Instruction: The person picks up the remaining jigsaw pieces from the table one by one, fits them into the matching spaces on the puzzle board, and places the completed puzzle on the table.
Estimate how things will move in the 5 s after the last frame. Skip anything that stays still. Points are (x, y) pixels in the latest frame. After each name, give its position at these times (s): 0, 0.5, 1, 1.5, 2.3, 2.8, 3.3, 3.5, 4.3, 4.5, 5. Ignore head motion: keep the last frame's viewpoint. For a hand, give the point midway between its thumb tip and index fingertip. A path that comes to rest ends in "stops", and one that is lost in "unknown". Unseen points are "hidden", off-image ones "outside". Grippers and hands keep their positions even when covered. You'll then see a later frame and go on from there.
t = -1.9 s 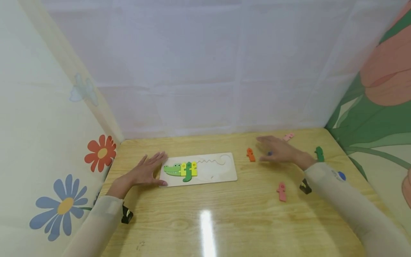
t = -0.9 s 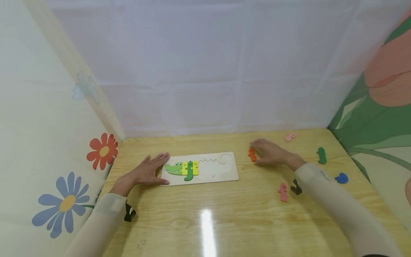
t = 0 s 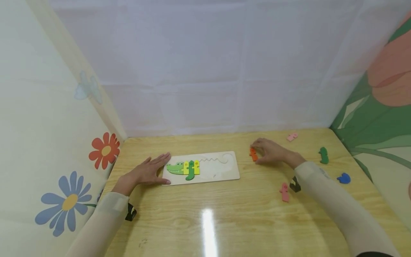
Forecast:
orange jigsaw piece: (254, 154) (254, 154) (254, 155) (254, 155) (253, 153) (251, 153) (248, 152) (246, 152) (240, 154) (238, 154) (234, 156)
right hand: (246, 154) (246, 155) (246, 155) (245, 156) (244, 155) (242, 154) (239, 153) (238, 153) (231, 155) (229, 155) (225, 157)

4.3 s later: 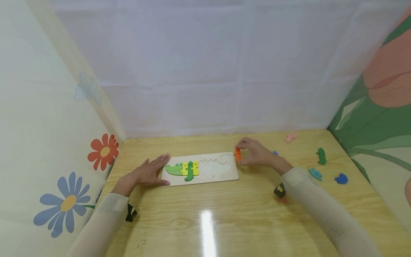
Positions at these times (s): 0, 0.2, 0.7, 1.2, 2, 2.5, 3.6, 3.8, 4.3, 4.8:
orange jigsaw piece: (238, 155) (236, 155) (233, 156) (228, 157) (220, 160) (215, 164) (206, 167) (204, 168) stops
right hand: (229, 156) (228, 156) (224, 157) (219, 158) (212, 161) (206, 165) (197, 168) (196, 168) stops

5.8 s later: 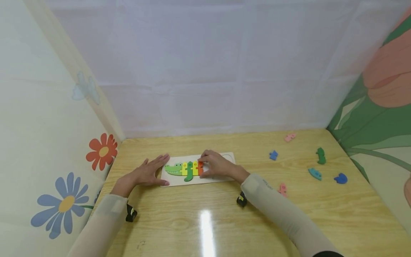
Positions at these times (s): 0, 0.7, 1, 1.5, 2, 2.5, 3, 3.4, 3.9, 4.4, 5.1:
right hand: (192, 169) (191, 169) (192, 168) (198, 166) (205, 165) (214, 161) (221, 161) (230, 157) (240, 154) (250, 150) (265, 144)

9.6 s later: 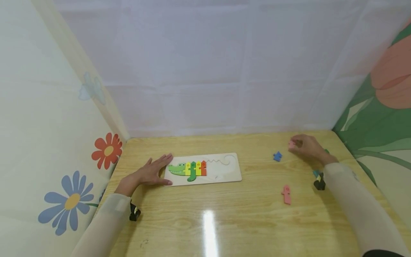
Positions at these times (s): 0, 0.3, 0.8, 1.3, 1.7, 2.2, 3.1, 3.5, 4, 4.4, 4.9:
light pink jigsaw piece: (292, 144) (293, 145) (293, 147) (292, 147) (290, 146) (287, 147) (282, 148) (278, 149) (271, 151) (265, 152) (259, 154)
right hand: (284, 144) (284, 145) (285, 146) (285, 147) (282, 146) (280, 146) (274, 148) (269, 149) (263, 151) (258, 152) (251, 154)

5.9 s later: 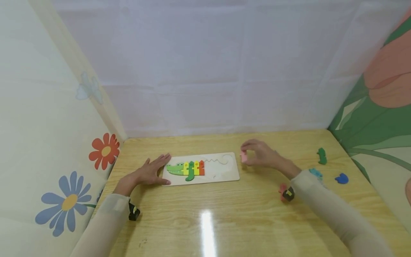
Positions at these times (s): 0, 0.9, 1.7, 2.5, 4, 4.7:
light pink jigsaw piece: (244, 156) (232, 159) (223, 162) (216, 164) (207, 168) (207, 169)
right hand: (236, 156) (223, 159) (214, 163) (207, 164) (198, 169) (197, 170)

